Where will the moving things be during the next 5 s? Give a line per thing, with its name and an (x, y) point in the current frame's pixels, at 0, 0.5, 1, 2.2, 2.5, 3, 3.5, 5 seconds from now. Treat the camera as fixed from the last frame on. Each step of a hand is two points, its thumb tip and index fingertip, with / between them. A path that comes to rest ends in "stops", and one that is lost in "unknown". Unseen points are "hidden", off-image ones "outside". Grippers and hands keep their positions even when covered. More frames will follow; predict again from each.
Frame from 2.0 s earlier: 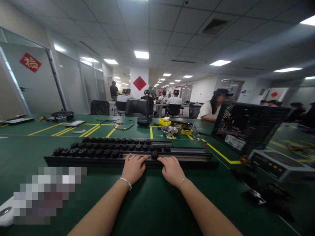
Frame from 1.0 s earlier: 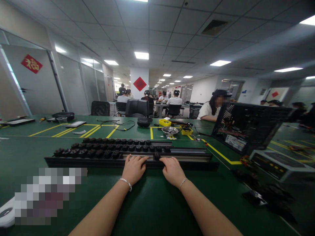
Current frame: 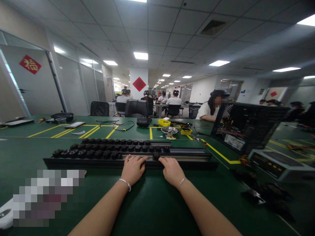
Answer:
right hand: (166, 168)/(158, 160) (166, 167)/(159, 160) (166, 167)/(159, 160) (168, 165)/(162, 160) (169, 165)/(162, 161) stops

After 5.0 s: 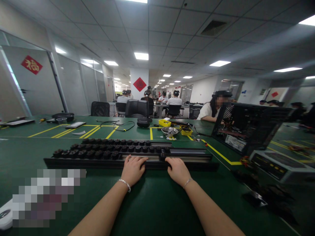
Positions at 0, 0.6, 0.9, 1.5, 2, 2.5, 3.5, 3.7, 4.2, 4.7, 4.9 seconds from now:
small round black knob: (163, 156) (163, 156) (164, 156) (164, 156) (165, 156) (166, 156) (167, 156) (168, 156) (169, 156) stops
right hand: (170, 167)/(165, 162) (169, 167)/(166, 162) (169, 166)/(166, 162) (169, 166)/(167, 163) (170, 166)/(168, 163) (170, 166)/(168, 162) (170, 165)/(170, 164) (171, 165)/(171, 164) (171, 161)/(172, 161) (169, 158)/(170, 154) (169, 158)/(170, 154)

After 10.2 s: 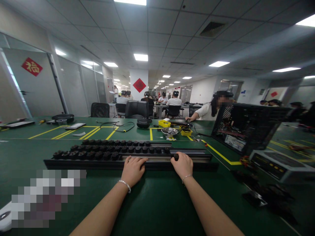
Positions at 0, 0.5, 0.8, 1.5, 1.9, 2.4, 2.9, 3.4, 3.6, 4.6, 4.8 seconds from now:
right hand: (174, 158)/(175, 154) (175, 158)/(176, 155) (175, 158)/(176, 156) (176, 158)/(177, 154) (176, 158)/(176, 155) (177, 158)/(177, 153) (177, 158)/(178, 152) (178, 158)/(179, 154) stops

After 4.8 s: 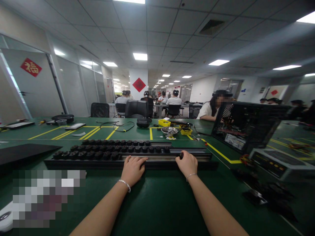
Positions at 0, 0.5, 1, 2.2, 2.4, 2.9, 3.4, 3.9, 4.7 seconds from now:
small round black knob: (182, 155) (183, 155) (184, 155) (186, 155) (186, 155) (187, 156) (188, 156) stops
right hand: (179, 157)/(181, 153) (181, 157)/(182, 153) (182, 157)/(183, 152) (184, 157)/(186, 152) (184, 157)/(186, 152) (185, 157)/(187, 152) (186, 158)/(188, 154) stops

